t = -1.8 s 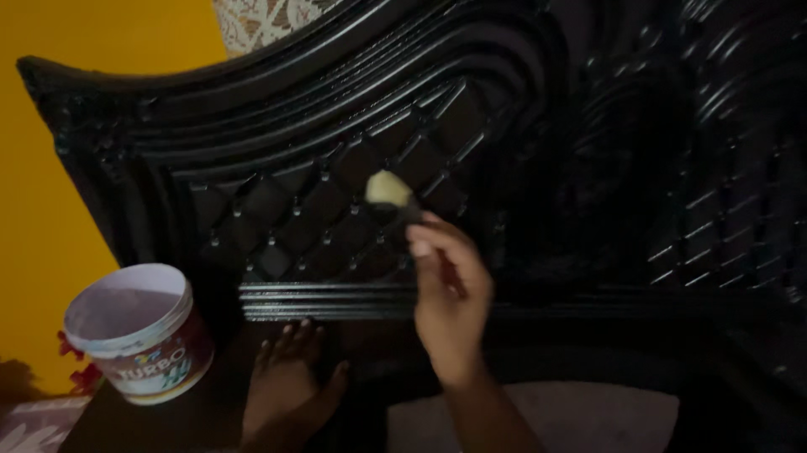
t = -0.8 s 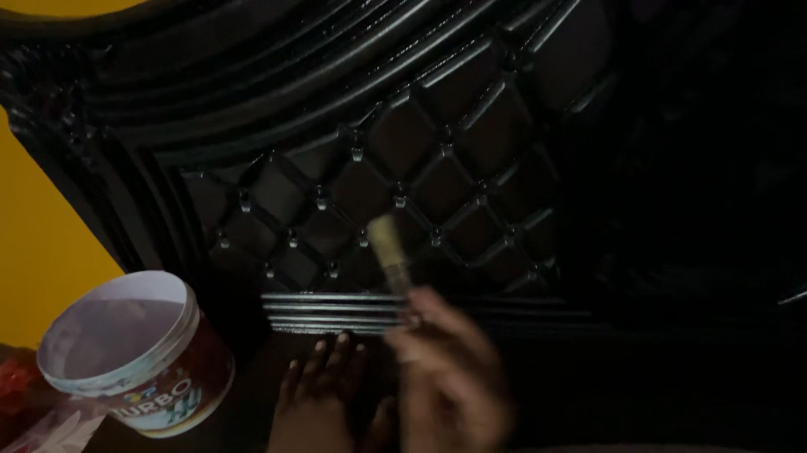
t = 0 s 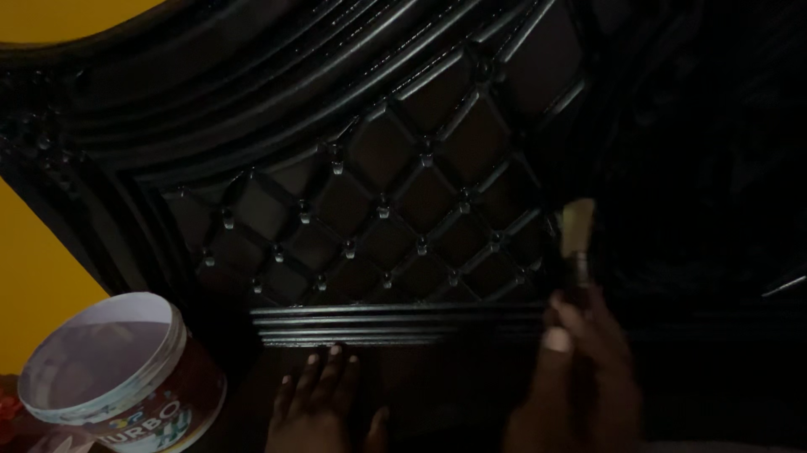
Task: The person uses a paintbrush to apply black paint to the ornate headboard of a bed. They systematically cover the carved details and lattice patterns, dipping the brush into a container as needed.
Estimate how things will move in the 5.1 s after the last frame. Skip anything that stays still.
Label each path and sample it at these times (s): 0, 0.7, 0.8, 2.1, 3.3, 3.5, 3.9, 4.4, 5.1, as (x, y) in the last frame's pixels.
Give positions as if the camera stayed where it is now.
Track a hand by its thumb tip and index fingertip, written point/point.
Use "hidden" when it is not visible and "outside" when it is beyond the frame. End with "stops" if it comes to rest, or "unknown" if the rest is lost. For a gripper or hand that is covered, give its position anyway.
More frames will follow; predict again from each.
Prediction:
paintbrush with red handle: (579, 279) (437, 290) (406, 312) (460, 268) (438, 275) (339, 344) (371, 308) (386, 297) (367, 324)
left hand: (379, 414)/(350, 357) (383, 408)/(355, 350) (382, 411)/(354, 353) (383, 411)/(351, 354) (381, 414)/(352, 359) (379, 388)/(357, 345) (378, 413)/(353, 355) (378, 412)/(352, 353) (369, 388)/(358, 352)
right hand: (549, 306)/(549, 280) (448, 346)/(438, 325) (420, 364)/(408, 346) (454, 343)/(438, 309) (451, 342)/(453, 281) (383, 352)/(367, 310) (391, 349)/(393, 302) (407, 344)/(411, 302) (374, 378)/(365, 326)

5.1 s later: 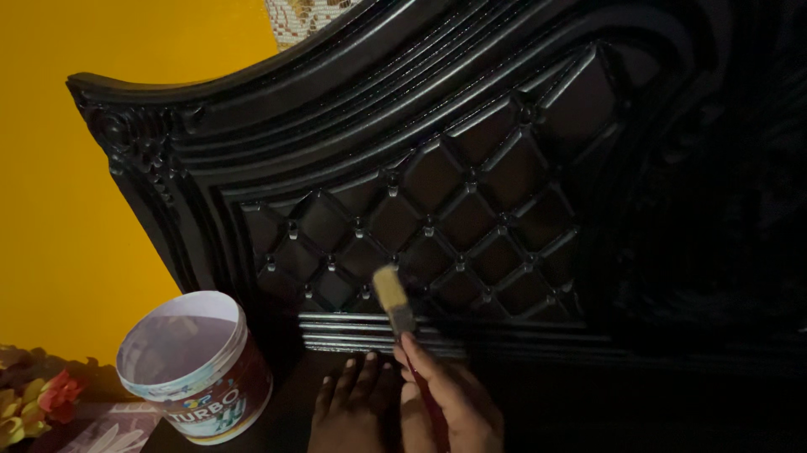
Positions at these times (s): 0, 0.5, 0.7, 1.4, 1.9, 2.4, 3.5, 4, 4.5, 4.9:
paintbrush with red handle: (405, 333) (447, 328) (445, 330) (513, 313) (533, 313) (565, 324) (516, 310) (481, 312) (473, 317) (434, 349)
left hand: (398, 400)/(388, 364) (410, 420)/(384, 364) stops
right hand: (409, 384)/(403, 335) (453, 374)/(448, 344) (455, 369)/(450, 344) (513, 364)/(532, 330) (527, 339)/(526, 319) (523, 353)/(533, 330) (522, 350)/(524, 324) (482, 348)/(490, 323) (479, 348)/(483, 319) (450, 362)/(447, 337)

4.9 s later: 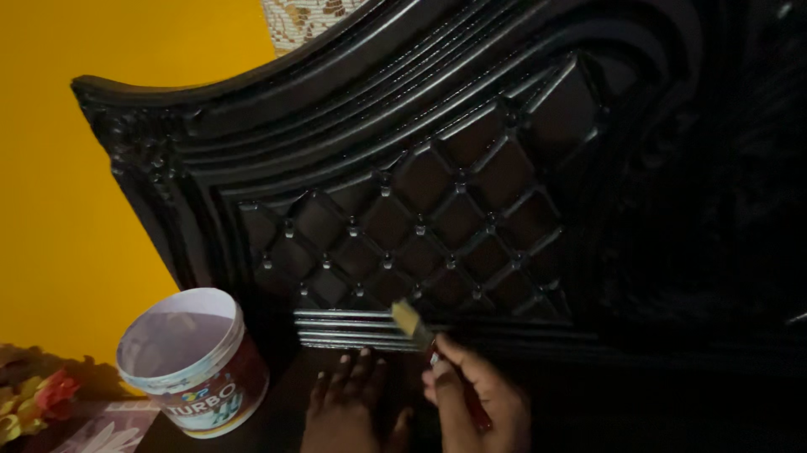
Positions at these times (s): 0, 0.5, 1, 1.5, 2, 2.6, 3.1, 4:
paintbrush with red handle: (430, 346) (437, 340) (464, 362) (430, 368) (484, 316) (480, 324) (535, 316) (525, 330)
right hand: (445, 359)/(443, 335) (456, 364)/(453, 338) (485, 372)/(475, 355) (461, 375)/(460, 356) (477, 363)/(484, 338) (480, 350)/(483, 333) (515, 357)/(535, 343) (523, 360)/(521, 350)

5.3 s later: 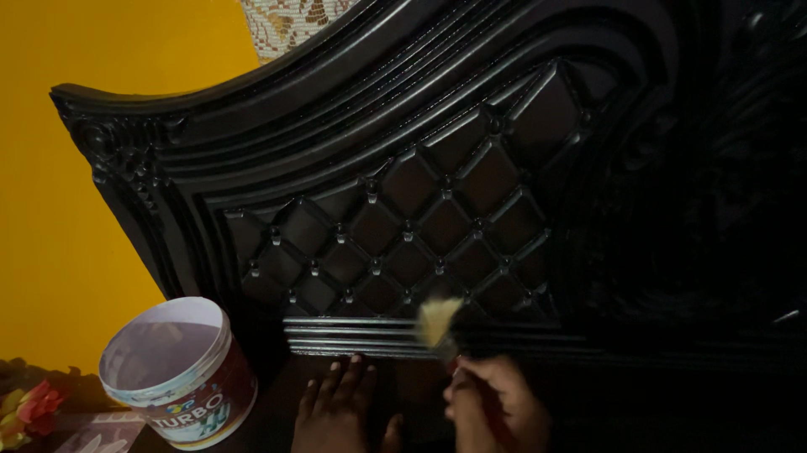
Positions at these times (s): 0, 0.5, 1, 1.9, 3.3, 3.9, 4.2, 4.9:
paintbrush with red handle: (451, 359) (457, 348) (442, 340) (504, 322) (516, 344) (495, 330) (453, 345) (469, 323)
right hand: (464, 365)/(459, 364) (451, 362)/(457, 344) (451, 357)/(450, 342) (503, 341)/(501, 335) (505, 355)/(501, 343) (502, 352)/(504, 336) (459, 368)/(459, 352) (482, 369)/(471, 331)

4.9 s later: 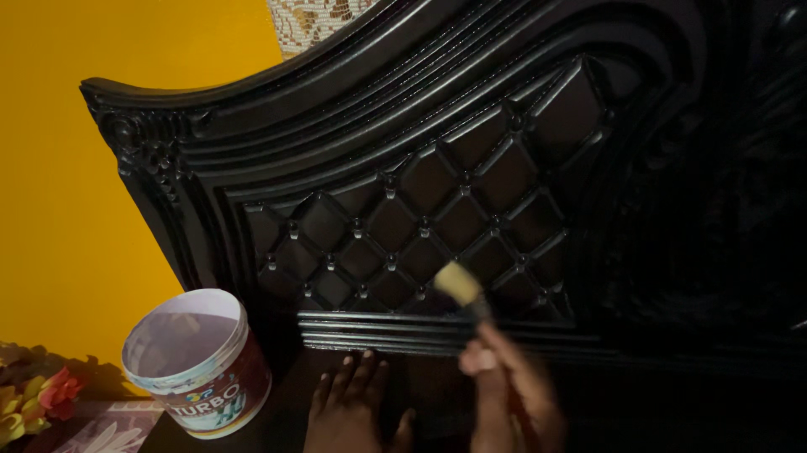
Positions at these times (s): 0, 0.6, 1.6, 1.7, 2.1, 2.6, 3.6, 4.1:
paintbrush with red handle: (483, 321) (534, 322) (471, 354) (517, 344) (473, 350) (445, 365) (489, 355) (406, 363)
right hand: (495, 367)/(484, 330) (523, 350)/(519, 326) (476, 363)/(485, 340) (500, 351)/(508, 336) (475, 366)/(482, 350) (446, 385)/(449, 355) (494, 379)/(497, 351) (406, 390)/(405, 358)

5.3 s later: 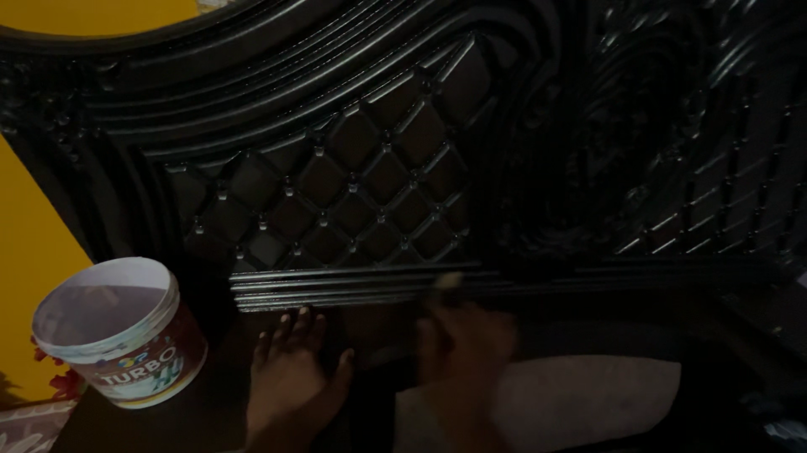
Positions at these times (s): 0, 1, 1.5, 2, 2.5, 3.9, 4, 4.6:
paintbrush with red handle: (441, 308) (359, 316) (378, 303) (444, 268) (489, 194) (356, 293) (372, 268) (349, 293)
right hand: (426, 323)/(434, 309) (364, 322)/(359, 314) (371, 320)/(375, 306) (449, 290)/(448, 279) (487, 235)/(482, 223) (362, 305)/(358, 289) (376, 292)/(366, 276) (358, 308)/(348, 294)

